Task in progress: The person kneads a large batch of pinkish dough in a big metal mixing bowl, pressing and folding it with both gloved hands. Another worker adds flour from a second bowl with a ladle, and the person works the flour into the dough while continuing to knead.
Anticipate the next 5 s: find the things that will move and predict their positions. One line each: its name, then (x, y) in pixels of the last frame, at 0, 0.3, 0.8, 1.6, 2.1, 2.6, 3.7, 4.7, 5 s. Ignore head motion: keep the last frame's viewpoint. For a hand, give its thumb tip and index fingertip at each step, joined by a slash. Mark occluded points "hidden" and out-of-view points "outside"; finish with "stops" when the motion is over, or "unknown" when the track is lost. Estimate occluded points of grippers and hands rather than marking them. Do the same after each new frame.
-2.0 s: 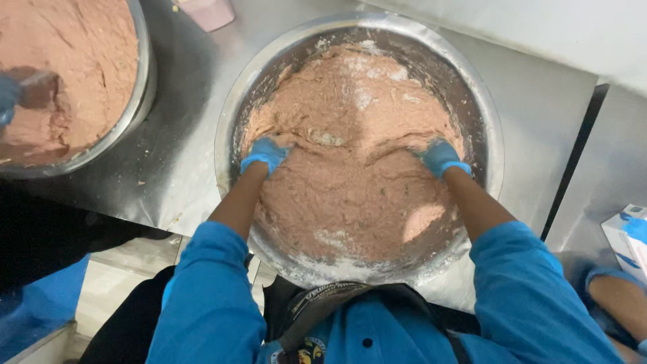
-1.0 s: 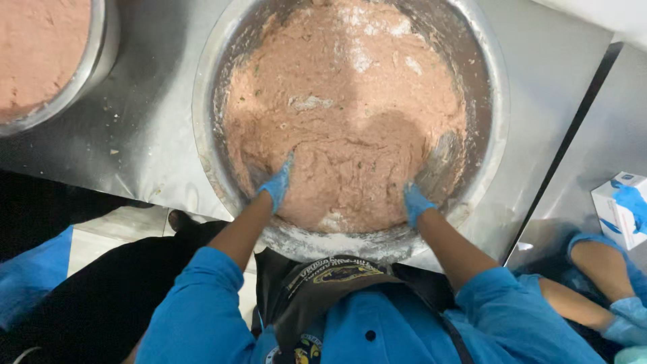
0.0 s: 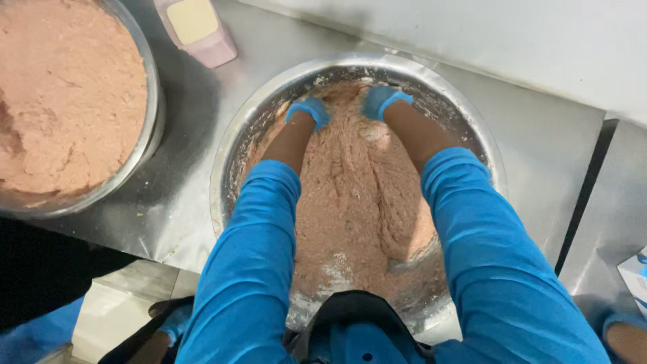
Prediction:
large batch of pinkish dough: (349, 190) (356, 189) (354, 184) (356, 183) (357, 178) (354, 187) (360, 177) stops
left hand: (331, 113)/(322, 107) (287, 152)/(281, 156) (346, 208)/(334, 182) (353, 215)/(335, 188) (296, 212)/(282, 208) (326, 193)/(328, 198) (358, 136)/(349, 123) (321, 170)/(306, 155) (299, 170)/(293, 178)
right hand: (361, 107)/(365, 102) (416, 162)/(416, 159) (369, 205)/(373, 188) (370, 221)/(367, 208) (423, 220)/(432, 217) (383, 203)/(384, 200) (361, 143)/(363, 129) (391, 176)/(402, 155) (404, 208)/(415, 195)

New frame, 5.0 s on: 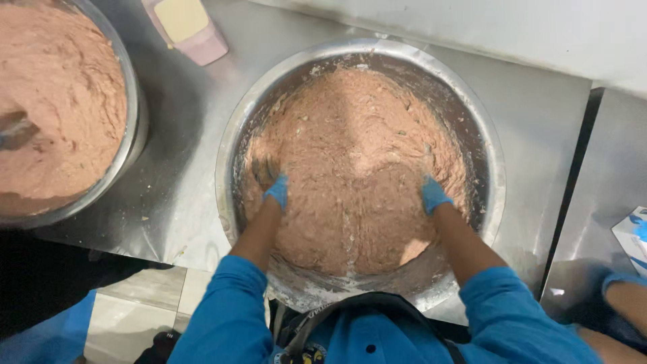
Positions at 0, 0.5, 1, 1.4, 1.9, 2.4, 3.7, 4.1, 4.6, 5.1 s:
left hand: (296, 164)/(290, 173) (326, 193)/(311, 178) (326, 166)/(338, 176) (305, 181)/(288, 179) (337, 168)/(339, 177) (320, 221)/(328, 228) (353, 158)/(338, 145) (304, 184)/(291, 187) (330, 231)/(326, 224) (329, 106)/(325, 96)
right hand: (399, 194)/(408, 181) (389, 194)/(396, 184) (357, 200)/(362, 187) (403, 186)/(399, 178) (360, 184)/(364, 184) (383, 233)/(390, 231) (354, 171)/(364, 150) (406, 183)/(402, 176) (388, 232)/(387, 231) (351, 110)/(354, 100)

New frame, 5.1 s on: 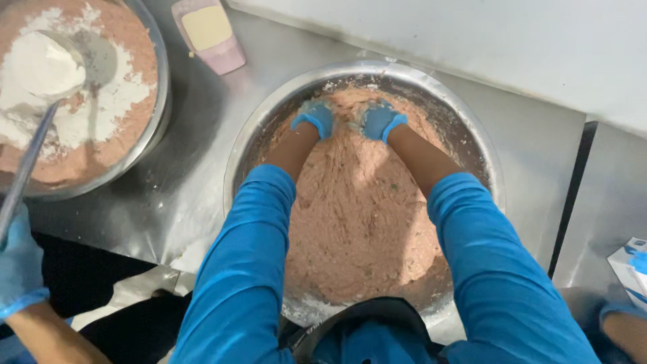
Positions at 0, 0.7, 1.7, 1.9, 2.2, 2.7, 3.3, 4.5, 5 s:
left hand: (335, 123)/(331, 114) (352, 171)/(347, 165) (337, 184)/(327, 180) (300, 192)/(290, 191) (325, 214)/(331, 220) (292, 212)/(285, 214) (349, 192)/(343, 190) (316, 131)/(313, 129) (292, 228)/(290, 232)
right hand: (355, 128)/(359, 119) (366, 186)/(368, 180) (374, 189)/(382, 190) (415, 204)/(414, 199) (373, 241)/(369, 234) (409, 227)/(410, 221) (352, 209)/(356, 204) (386, 125)/(397, 127) (406, 249)/(404, 243)

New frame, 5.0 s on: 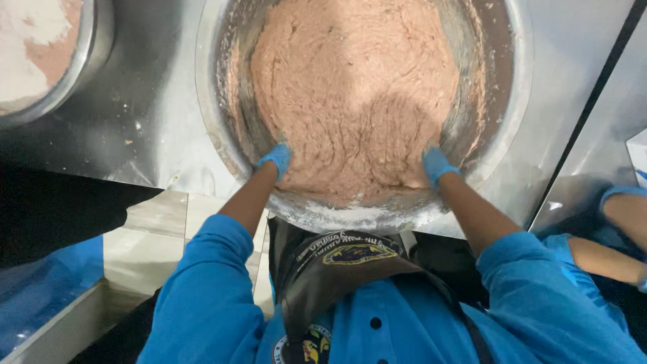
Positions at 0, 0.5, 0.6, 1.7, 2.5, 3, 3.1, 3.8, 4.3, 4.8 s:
large batch of pinkish dough: (355, 93) (351, 80) (352, 79) (353, 73) (354, 88) (352, 65) (354, 65) (353, 79) stops
left hand: (287, 136)/(286, 142) (273, 134)/(298, 137) (254, 115)/(274, 119) (340, 56)/(344, 59) (307, 152)/(320, 159) (345, 39)/(341, 33) (354, 26)/(338, 5) (336, 69)/(328, 70) (285, 100)/(281, 103) (331, 112)/(325, 95)
right hand: (409, 146)/(408, 141) (301, 130)/(292, 115) (308, 103)/(304, 80) (358, 83)/(360, 63) (367, 167)/(361, 164) (361, 62)/(373, 43) (358, 42)/(370, 17) (356, 50)/(344, 50) (425, 93)/(423, 79) (369, 117)/(374, 95)

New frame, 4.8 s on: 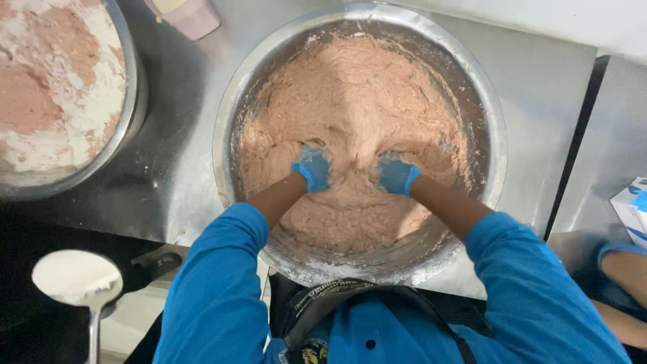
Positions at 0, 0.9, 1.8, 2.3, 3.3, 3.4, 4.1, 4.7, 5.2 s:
left hand: (333, 173)/(327, 158) (341, 176)/(323, 164) (361, 192)/(370, 174) (362, 180)/(348, 164) (385, 189)/(392, 184) (385, 194)/(391, 184) (394, 177)/(396, 172) (341, 153)/(353, 140) (350, 153)/(354, 140)
right hand: (368, 178)/(372, 158) (393, 169)/(384, 157) (401, 164)/(388, 167) (441, 164)/(415, 155) (432, 148)/(385, 138) (420, 147)/(377, 137) (394, 170)/(365, 167) (385, 186)/(358, 193) (372, 198)/(361, 180)

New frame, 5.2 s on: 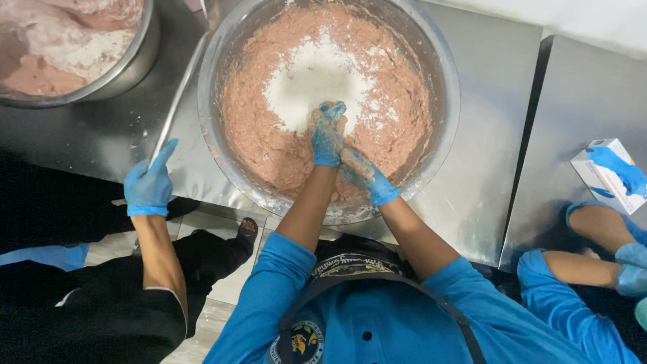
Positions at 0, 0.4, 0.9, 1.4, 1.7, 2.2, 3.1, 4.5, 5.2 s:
left hand: (325, 109)/(329, 100) (340, 117)/(337, 105) (329, 113)/(337, 112) (364, 136)/(364, 129) (349, 125)/(345, 118) (364, 142)/(355, 145) (351, 152)/(357, 144) (340, 121)/(361, 115) (319, 116)/(332, 107)
right hand: (346, 154)/(339, 144) (355, 153)/(346, 148) (363, 122)/(386, 95) (340, 129)/(363, 99) (344, 144)/(348, 117) (351, 140)/(334, 147) (386, 107)/(356, 102) (360, 149)/(357, 127) (344, 154)/(335, 148)

